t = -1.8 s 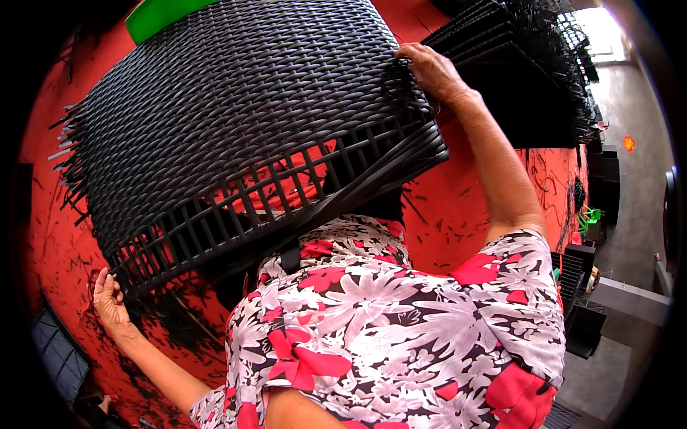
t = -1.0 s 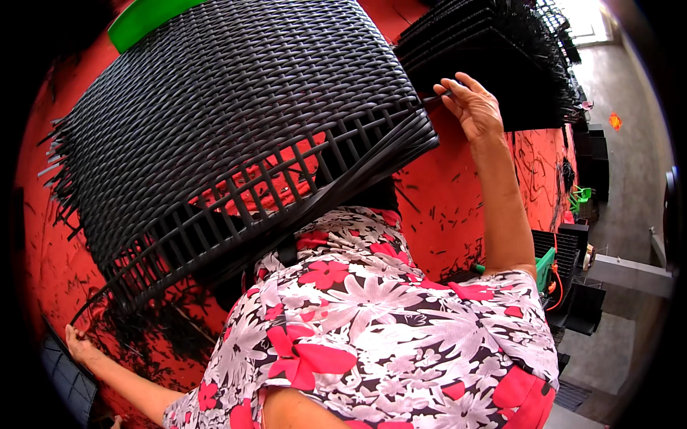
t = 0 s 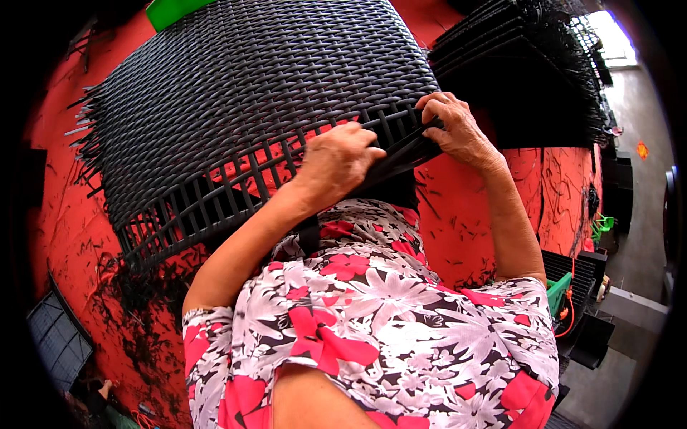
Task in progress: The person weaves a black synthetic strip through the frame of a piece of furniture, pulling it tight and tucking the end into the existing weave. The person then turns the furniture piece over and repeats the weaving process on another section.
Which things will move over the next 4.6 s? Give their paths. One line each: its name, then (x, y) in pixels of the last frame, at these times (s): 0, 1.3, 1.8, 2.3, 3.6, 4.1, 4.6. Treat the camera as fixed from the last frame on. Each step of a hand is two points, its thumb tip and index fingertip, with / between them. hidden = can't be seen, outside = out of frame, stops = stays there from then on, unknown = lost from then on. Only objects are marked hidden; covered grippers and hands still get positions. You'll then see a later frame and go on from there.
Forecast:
black synthetic rattan strip: (399, 145) (492, 224) (485, 199) (391, 199) (404, 153) (419, 121) (414, 120)
left hand: (369, 150)/(370, 140) (379, 196)/(368, 203) (380, 205)/(366, 211) (368, 202)/(365, 207) (351, 166)/(357, 167) (372, 131)/(379, 135) (378, 144)/(395, 115)
right hand: (427, 132)/(426, 121) (392, 192)/(391, 167) (407, 205)/(404, 194) (417, 204)/(407, 193) (455, 140)/(462, 136) (450, 145)/(448, 140) (431, 122)/(434, 127)

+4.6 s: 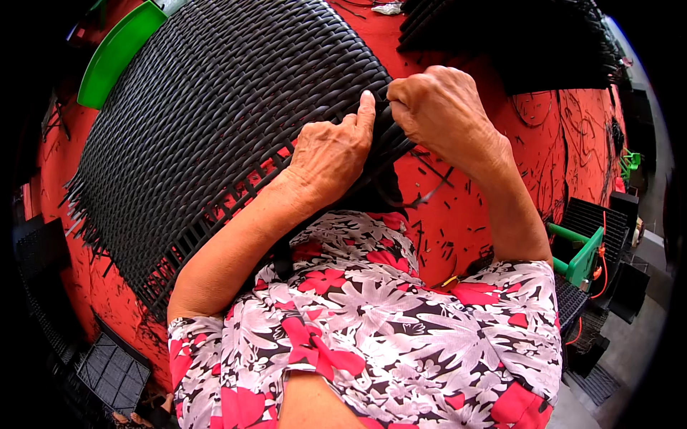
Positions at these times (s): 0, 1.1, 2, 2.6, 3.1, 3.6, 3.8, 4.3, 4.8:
black synthetic rattan strip: (384, 101) (356, 110) (333, 133) (339, 135) (310, 156) (300, 164) (288, 180) (278, 196) (253, 224)
left hand: (352, 136)/(364, 98) (323, 143)/(320, 98) (307, 159)/(295, 114) (312, 170)/(301, 122) (311, 167)/(284, 113) (284, 188)/(278, 141) (287, 192)/(266, 144) (259, 207)/(243, 165) (245, 228)/(214, 178)
right hand: (402, 100)/(409, 104) (374, 122)/(372, 119) (352, 139)/(350, 134) (360, 135)/(354, 136) (319, 152)/(312, 145) (323, 174)/(326, 173) (298, 175)/(292, 171) (305, 192)/(305, 187) (267, 221)/(260, 214)

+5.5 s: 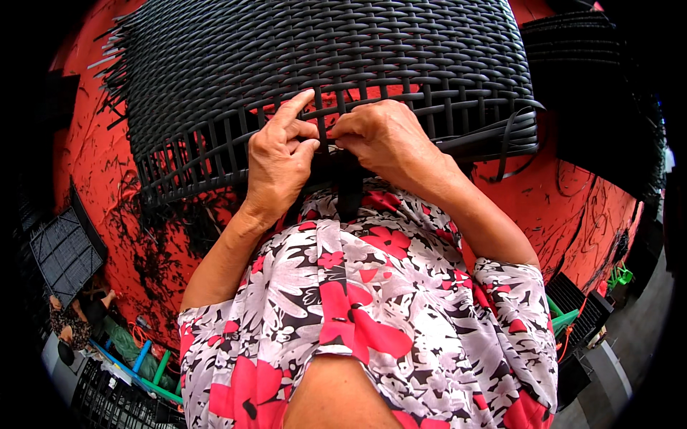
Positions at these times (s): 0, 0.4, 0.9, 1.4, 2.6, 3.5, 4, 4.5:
black synthetic rattan strip: (326, 142) (296, 153) (295, 144) (268, 141) (257, 149) (242, 151) (237, 151) (208, 168)
left hand: (312, 144)/(308, 92) (276, 155)/(256, 103) (281, 147)/(281, 100) (254, 147)/(236, 105) (202, 181)/(190, 147) (212, 164)/(207, 143) (225, 154)/(211, 114) (208, 171)/(170, 138)
right hand: (344, 140)/(342, 133) (317, 152)/(312, 141) (312, 142)/(312, 142) (283, 146)/(282, 135) (297, 110)/(297, 96) (251, 153)/(258, 141) (240, 150)/(249, 138) (214, 163)/(208, 154)

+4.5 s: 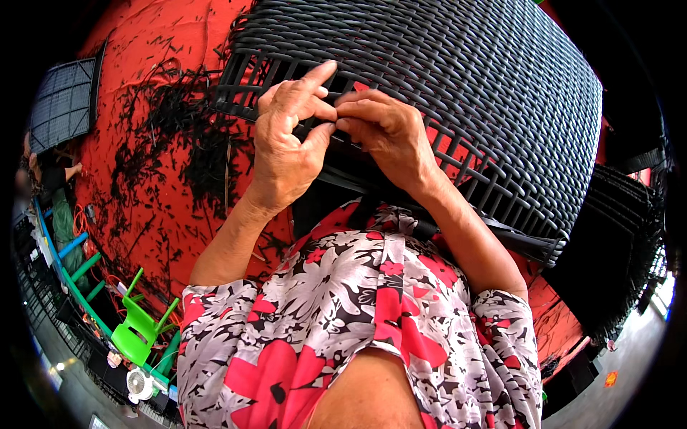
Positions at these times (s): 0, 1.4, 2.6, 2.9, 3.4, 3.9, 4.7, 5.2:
black synthetic rattan strip: (335, 120) (332, 99) (287, 83) (299, 77) (296, 85) (268, 86) (336, 103) (427, 147)
left hand: (326, 122)/(328, 66) (207, 76)/(224, 86) (243, 68)/(239, 58) (249, 73)/(253, 52) (272, 86)/(293, 53) (242, 84)/(236, 40) (245, 74)/(257, 36) (207, 76)/(209, 69)
right hand: (344, 121)/(342, 109) (347, 93)/(354, 78) (300, 71)/(297, 64) (312, 79)/(311, 72) (307, 87)/(306, 81) (278, 82)/(281, 79) (355, 112)/(355, 100) (465, 190)/(465, 181)

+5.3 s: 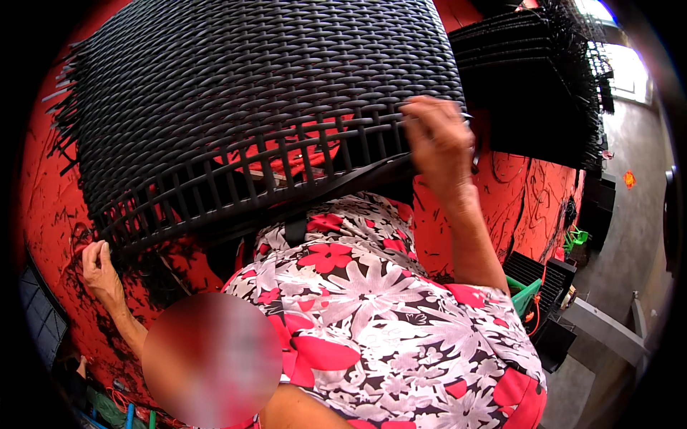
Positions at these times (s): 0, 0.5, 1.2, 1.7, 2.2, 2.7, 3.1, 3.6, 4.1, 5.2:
black synthetic rattan strip: (281, 153) (215, 173) (219, 159) (219, 176) (215, 187) (273, 154) (283, 151) (281, 148) (284, 138) (270, 158)
left hand: (100, 242)/(95, 235) (110, 249)/(101, 240) (117, 208)/(116, 202) (115, 231)/(112, 223) (113, 241)/(112, 236) (56, 254)/(55, 247) (51, 267)/(50, 263) (54, 272)/(53, 268) (45, 303)/(45, 298) (380, 132)/(404, 91)
right hand: (408, 122)/(410, 113) (488, 114)/(480, 117) (432, 79)/(447, 79) (461, 97)/(471, 99) (499, 109)/(507, 114) (498, 112)/(488, 98) (487, 119)/(480, 105) (491, 103)/(480, 84) (475, 81)/(472, 76) (462, 116)/(471, 98)

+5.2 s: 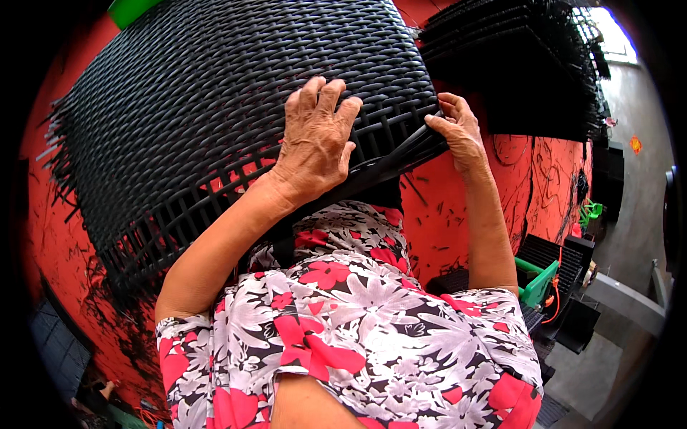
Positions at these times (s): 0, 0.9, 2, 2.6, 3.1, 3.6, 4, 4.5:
black synthetic rattan strip: (258, 158) (278, 149) (207, 175) (170, 194) hidden hidden hidden hidden
black synthetic rattan strip: (255, 175) (284, 158) (204, 182) (182, 197) (182, 187) (233, 168) (253, 155) (199, 183)
left hand: (346, 141)/(359, 102) (273, 177)/(267, 159) (165, 217)/(151, 214) (114, 281)/(124, 276) (88, 248)/(91, 246) (92, 260)/(95, 255) (91, 246)/(96, 237) (92, 250)/(94, 248)
right hand: (429, 115)/(439, 96) (376, 142)/(377, 111) (263, 162)/(257, 155) (189, 191)/(182, 178) (181, 198)/(184, 180) (171, 208)/(175, 188) (199, 188)/(195, 182) (212, 184)/(213, 175)

